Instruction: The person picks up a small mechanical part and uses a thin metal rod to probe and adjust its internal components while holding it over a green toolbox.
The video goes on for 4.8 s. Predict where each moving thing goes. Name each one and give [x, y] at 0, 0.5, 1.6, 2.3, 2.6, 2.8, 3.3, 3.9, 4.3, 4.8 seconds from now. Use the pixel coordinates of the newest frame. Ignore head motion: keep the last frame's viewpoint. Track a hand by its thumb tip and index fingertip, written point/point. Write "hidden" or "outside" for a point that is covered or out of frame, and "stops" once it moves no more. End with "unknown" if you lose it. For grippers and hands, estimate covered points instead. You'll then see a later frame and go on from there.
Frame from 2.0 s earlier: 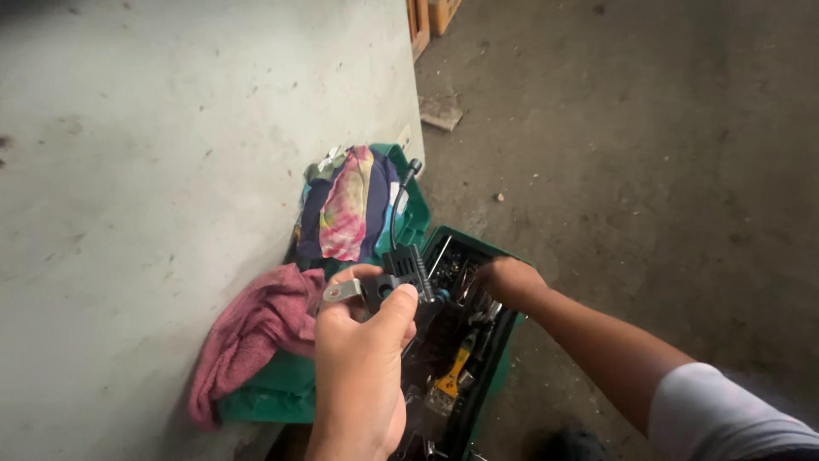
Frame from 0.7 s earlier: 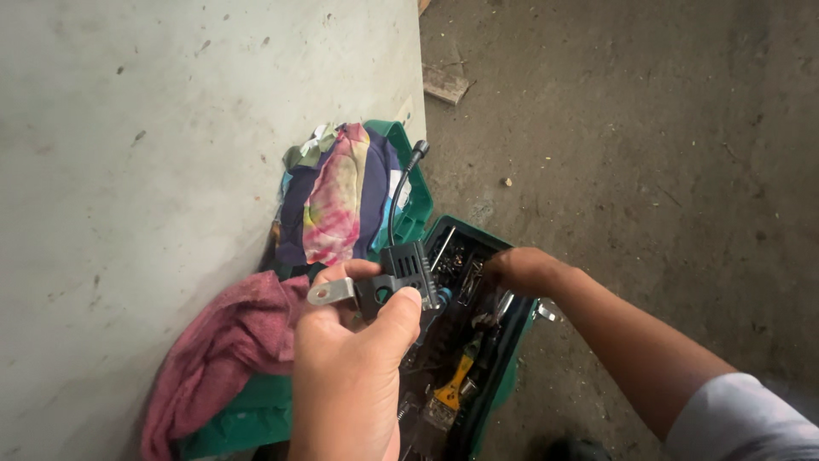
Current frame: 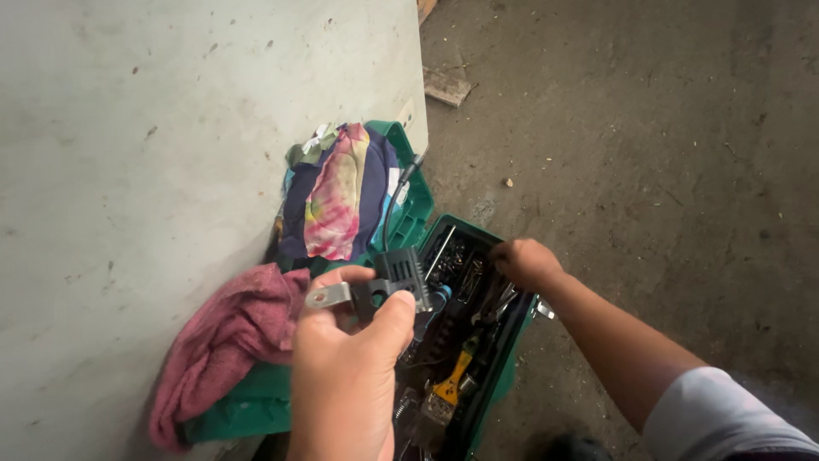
black finned part with metal bracket and cable: [386, 288] [381, 288] [381, 287] [374, 289] [375, 292] [375, 292] [376, 289] [376, 288] [380, 281] [436, 307]
left hand: [405, 300]/[373, 274] [399, 297]/[368, 272] [402, 296]/[367, 266] [394, 301]/[361, 271] [393, 303]/[364, 274] [393, 305]/[362, 274] [396, 298]/[362, 269] [395, 297]/[361, 267] [397, 292]/[371, 268] [459, 330]/[423, 295]
right hand: [500, 262]/[493, 256] [494, 265]/[486, 262] [480, 266]/[482, 265] [477, 268]/[478, 264] [477, 269]/[486, 270] [475, 267]/[481, 263] [478, 264]/[477, 261] [476, 268]/[480, 266] [478, 237]/[478, 234] [483, 310]/[499, 319]

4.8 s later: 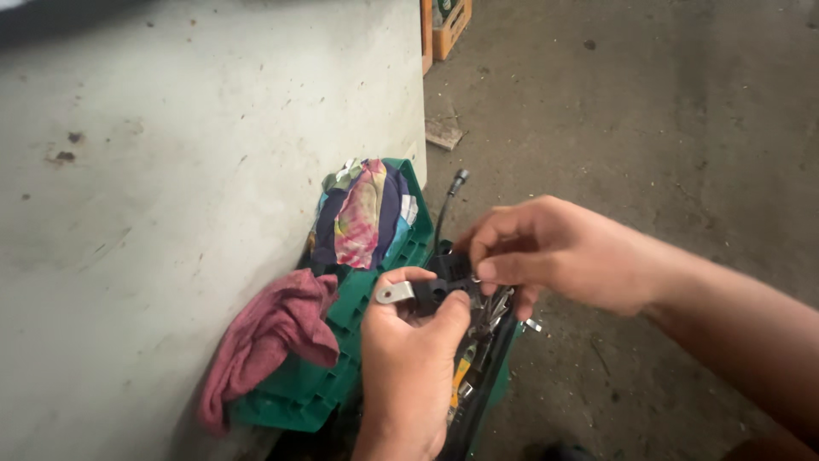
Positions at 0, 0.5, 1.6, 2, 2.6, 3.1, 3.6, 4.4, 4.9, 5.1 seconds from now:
black finned part with metal bracket and cable: [444, 284] [478, 316] [479, 318] [480, 317] [464, 311] [434, 288] [423, 279] [415, 273] [440, 287] [473, 301]
small metal washer: [476, 278] hidden [502, 319] [502, 320] [481, 306] [450, 283] [437, 277] [431, 269] [458, 284] [491, 299]
left hand: [461, 298]/[434, 277] [508, 330]/[470, 305] [502, 335]/[471, 311] [502, 336]/[471, 313] [480, 321]/[452, 306] [449, 294]/[426, 281] [436, 286]/[414, 272] [428, 279]/[404, 265] [457, 294]/[433, 282] [493, 312]/[462, 295]
right hand: [478, 282]/[489, 293] [509, 309]/[512, 319] [511, 306]/[524, 305] [505, 309]/[522, 299] [517, 232]/[508, 263] [498, 285]/[497, 283] [475, 296]/[470, 291] [480, 275]/[481, 269] [511, 231]/[506, 229] [549, 275]/[537, 268]

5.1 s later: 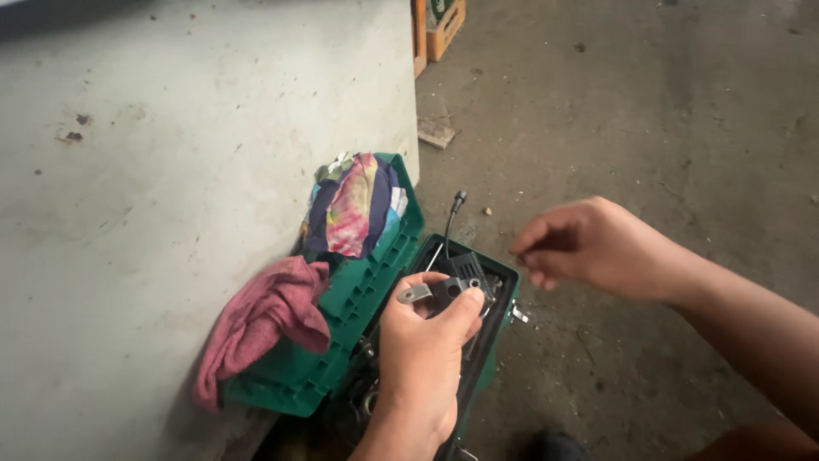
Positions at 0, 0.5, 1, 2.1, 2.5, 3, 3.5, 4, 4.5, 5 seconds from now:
black finned part with metal bracket and cable: [457, 286] [509, 324] [514, 332] [537, 355] [534, 347] [530, 342] stops
small metal washer: [473, 283] [528, 324] hidden hidden hidden hidden hidden hidden hidden hidden
left hand: [475, 295]/[446, 281] [533, 335]/[505, 315] [543, 345]/[514, 324] [566, 374]/[539, 357] [560, 359]/[532, 345] [554, 355]/[528, 341] [555, 357]/[525, 337] [558, 357]/[528, 337] [566, 359]/[536, 345] [561, 354]/[531, 340]
right hand: [529, 262]/[518, 256] [556, 333]/[544, 312] [555, 349]/[545, 331] [573, 375]/[571, 368] [573, 362]/[564, 349] [565, 356]/[560, 345] [564, 356]/[562, 344] [569, 353]/[562, 341] [570, 353]/[565, 343] [573, 345]/[561, 328]

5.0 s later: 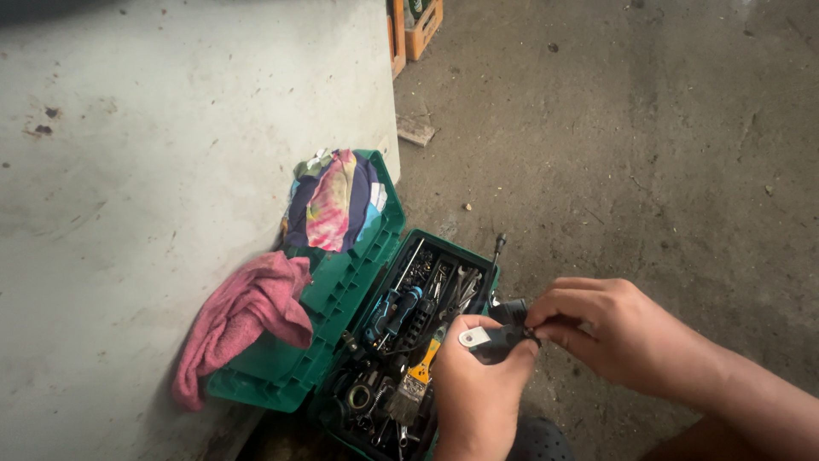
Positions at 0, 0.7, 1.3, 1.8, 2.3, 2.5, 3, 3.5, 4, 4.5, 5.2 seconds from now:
black finned part with metal bracket and cable: [507, 330] [503, 324] [499, 319] [499, 318] [498, 315] [496, 315] [498, 307] [492, 294] [492, 293] [452, 251] [446, 254]
small metal bolt: [531, 333] hidden hidden hidden hidden hidden hidden [511, 281] [515, 283] [473, 240] [459, 241]
left hand: [533, 344]/[505, 332] [532, 338]/[499, 317] [531, 336]/[495, 319] [537, 337]/[494, 321] [537, 334]/[495, 319] [530, 336]/[488, 310] [529, 327]/[501, 296] [500, 303]/[490, 276] [511, 310]/[500, 272] [461, 253]/[455, 235] [450, 253]/[448, 235]
right hand: [545, 336]/[534, 319] [538, 327]/[529, 310] [533, 327]/[526, 306] [533, 323]/[527, 305] [534, 324]/[521, 304] [532, 318]/[518, 300] [530, 295]/[512, 291] [523, 277]/[506, 275] [529, 286]/[511, 279] [489, 244]/[476, 233] [471, 243]/[463, 233]

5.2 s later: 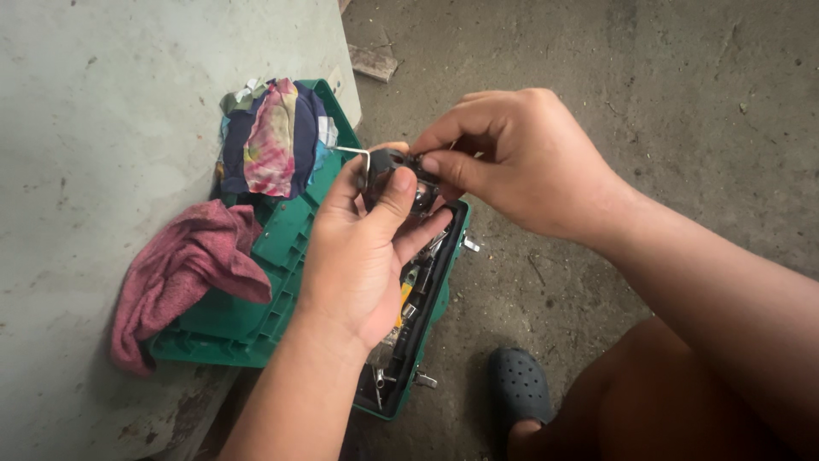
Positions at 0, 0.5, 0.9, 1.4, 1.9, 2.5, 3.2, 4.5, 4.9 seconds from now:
black finned part with metal bracket and cable: [401, 177] [395, 179] [392, 170] [394, 165] [394, 166] [395, 170] [389, 175] [381, 185] [385, 181]
small metal bolt: [416, 160] hidden hidden hidden [434, 158] [436, 162] [438, 175] [470, 149] [459, 154]
left hand: [403, 173]/[404, 156] [416, 177]/[410, 160] [420, 163]/[398, 146] [425, 161]/[411, 148] [421, 162]/[412, 151] [423, 168]/[416, 155] [416, 173]/[409, 161] [407, 183]/[401, 171] [408, 175]/[404, 166]
right hand: [430, 161]/[420, 150] [430, 178]/[419, 169] [426, 165]/[418, 169] [441, 142]/[445, 137] [444, 159]/[446, 147] [443, 160]/[437, 152] [448, 176]/[442, 165] [458, 159]/[456, 151] [450, 152]/[433, 141]

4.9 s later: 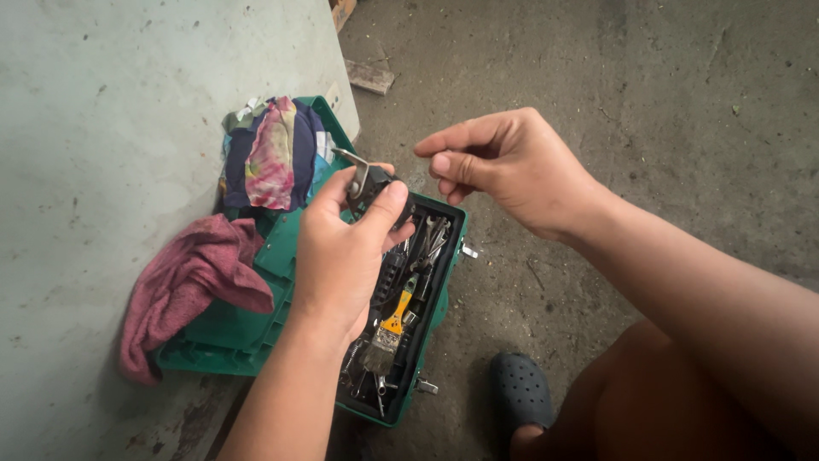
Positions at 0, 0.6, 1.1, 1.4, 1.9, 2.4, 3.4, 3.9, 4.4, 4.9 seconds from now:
black finned part with metal bracket and cable: [375, 192] [390, 211] [393, 211] [399, 215] [412, 221] [403, 223] [397, 223] [406, 231] stops
small metal bolt: [443, 164] [425, 172] [423, 173] [424, 178] [422, 187] [423, 192] hidden hidden [420, 185] hidden
left hand: [396, 186]/[393, 177] [410, 183]/[412, 185] [407, 179]/[412, 179] [404, 179]/[416, 182] [406, 187]/[419, 187] [408, 192]/[413, 196] [405, 187]/[411, 194] [409, 196]/[418, 204] [407, 189]/[417, 192] [414, 195]/[422, 201]
right hand: [435, 162]/[419, 153] [425, 181]/[418, 171] [431, 175]/[418, 172] [432, 174]/[418, 175] [435, 189]/[436, 181] [432, 195]/[433, 193] [431, 199]/[424, 190] [425, 201]/[424, 189] [426, 183]/[420, 183] [426, 193]/[422, 186]

